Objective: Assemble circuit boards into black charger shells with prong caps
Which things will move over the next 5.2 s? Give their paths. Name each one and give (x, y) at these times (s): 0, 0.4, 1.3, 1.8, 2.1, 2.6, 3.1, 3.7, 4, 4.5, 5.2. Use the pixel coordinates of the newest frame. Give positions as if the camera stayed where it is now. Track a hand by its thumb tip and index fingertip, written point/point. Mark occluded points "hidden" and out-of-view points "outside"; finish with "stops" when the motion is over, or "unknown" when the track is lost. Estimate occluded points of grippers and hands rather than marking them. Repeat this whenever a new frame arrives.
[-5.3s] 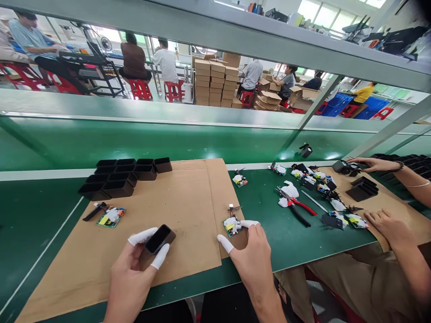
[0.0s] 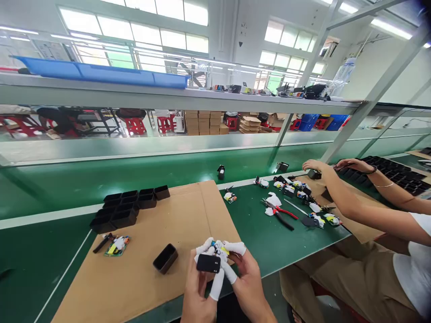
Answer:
circuit board with prong cap: (216, 253) (207, 232) (208, 226) (209, 227) (209, 226) (210, 233) (212, 233) (212, 233) (211, 233) (187, 243) (185, 246)
circuit board with prong cap: (230, 196) (230, 196) (233, 196) (227, 198) (220, 208) (217, 213) stops
circuit board with prong cap: (116, 245) (116, 245) (116, 245) (116, 245) (116, 245) (116, 245) (116, 245) (136, 250) (141, 252) stops
left hand: (217, 270)/(206, 249) (208, 234)/(203, 230) (211, 224)/(201, 218) (211, 224)/(201, 220) (210, 226)/(202, 224) (213, 241)/(208, 228) unknown
right hand: (219, 265)/(223, 249) (224, 231)/(228, 214) (226, 195)/(235, 191) (221, 200)/(228, 191) (219, 215)/(215, 204) (217, 217)/(217, 207) (222, 217)/(215, 206) (207, 243)/(218, 230) (217, 240)/(214, 231) (192, 251)/(194, 235) (189, 251)/(194, 240)

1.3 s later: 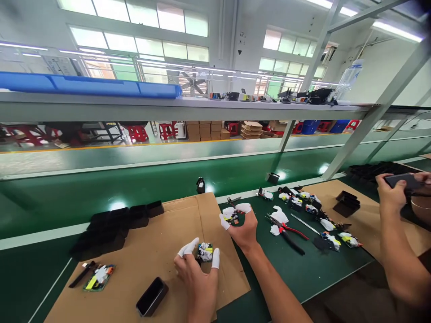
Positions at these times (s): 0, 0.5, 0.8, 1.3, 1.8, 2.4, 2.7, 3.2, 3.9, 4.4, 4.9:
circuit board with prong cap: (204, 253) (205, 253) (206, 250) (208, 259) (208, 262) (208, 262) (207, 263) (176, 283) (173, 288) (176, 285) (175, 289)
circuit board with prong cap: (232, 215) (226, 218) (219, 228) (216, 233) stops
circuit board with prong cap: (98, 277) (98, 277) (98, 277) (98, 277) (98, 277) (120, 284) (124, 288) stops
left hand: (208, 250)/(196, 243) (207, 250)/(197, 244) (207, 252)/(198, 248) (210, 270)/(205, 253) unknown
right hand: (225, 214)/(234, 210) (220, 221)/(226, 210) (217, 237)/(212, 224) (215, 239)/(215, 226) (221, 239)/(213, 225) (203, 274)/(216, 257) (215, 271)/(212, 258) (183, 291)/(185, 271) (179, 292)/(185, 279) (184, 290)/(188, 273) (189, 281)/(182, 263)

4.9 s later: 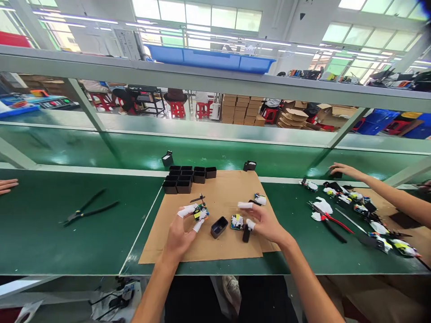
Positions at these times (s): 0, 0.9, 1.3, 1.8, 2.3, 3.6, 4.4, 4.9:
circuit board with prong cap: (238, 223) (238, 222) (236, 220) (235, 219) (231, 216) (233, 216) stops
left hand: (201, 219)/(195, 209) (202, 220)/(198, 212) (204, 220)/(200, 214) (202, 218)/(199, 213) (199, 220)/(198, 213) (198, 220)/(195, 219) stops
right hand: (246, 221)/(240, 209) (238, 227)/(237, 214) (246, 225)/(240, 208) (237, 226)/(242, 219) (232, 222)/(231, 208) (238, 224)/(236, 204) (231, 226)/(231, 214) (231, 226)/(229, 215)

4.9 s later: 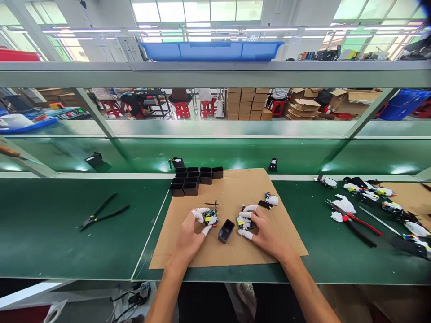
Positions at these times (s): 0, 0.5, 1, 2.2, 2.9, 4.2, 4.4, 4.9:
circuit board with prong cap: (244, 222) (240, 216) (239, 214) (240, 216) (256, 232) stops
left hand: (209, 224)/(201, 225) (209, 223)/(206, 217) (207, 222)/(204, 217) (206, 223)/(205, 219) (266, 262)/(259, 241) (263, 268)/(258, 249) (267, 267)/(257, 248) (265, 261)/(256, 244)
right hand: (242, 229)/(239, 218) (243, 226)/(239, 211) (246, 220)/(240, 218) (249, 222)/(248, 228) (267, 234)/(266, 232) (268, 254)/(263, 242) (270, 255)/(269, 241) (271, 244)/(267, 238)

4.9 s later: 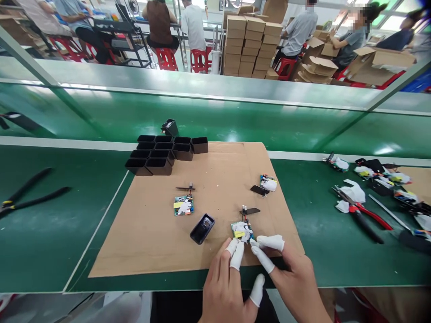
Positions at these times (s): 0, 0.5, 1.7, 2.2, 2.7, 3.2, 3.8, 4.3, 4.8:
circuit board with prong cap: (242, 231) (241, 230) (241, 244) (236, 242) (234, 239) (232, 233) (232, 229) (232, 235) (232, 233)
left hand: (249, 271)/(240, 247) (247, 271)/(238, 247) outside (176, 221)/(169, 202) (174, 218)/(170, 212) stops
right hand: (260, 249)/(256, 242) (256, 243)/(244, 238) (253, 255)/(243, 255) (245, 247)/(242, 231) (242, 252)/(235, 232) (237, 244)/(246, 241) (236, 241)/(242, 235) (246, 243)/(245, 243) (249, 238)/(242, 235)

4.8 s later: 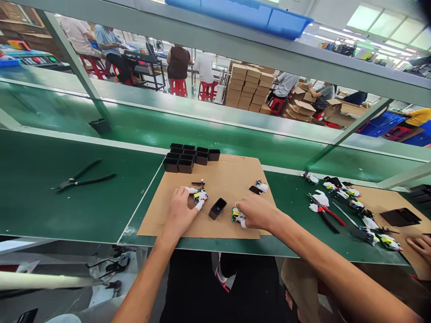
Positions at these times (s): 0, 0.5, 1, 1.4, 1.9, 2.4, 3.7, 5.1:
left hand: (199, 200)/(198, 194) (199, 199)/(197, 194) (199, 200)/(198, 193) (195, 199)/(190, 186) (243, 230)/(242, 216) (239, 228)/(240, 217) (237, 231)/(238, 211) (241, 226)/(243, 209)
right hand: (249, 217)/(244, 216) (249, 218)/(246, 217) (245, 218)/(245, 218) (246, 211)/(246, 219) (249, 216)/(249, 218) (248, 215)/(250, 216) (249, 221)/(241, 211) (258, 216)/(251, 214)

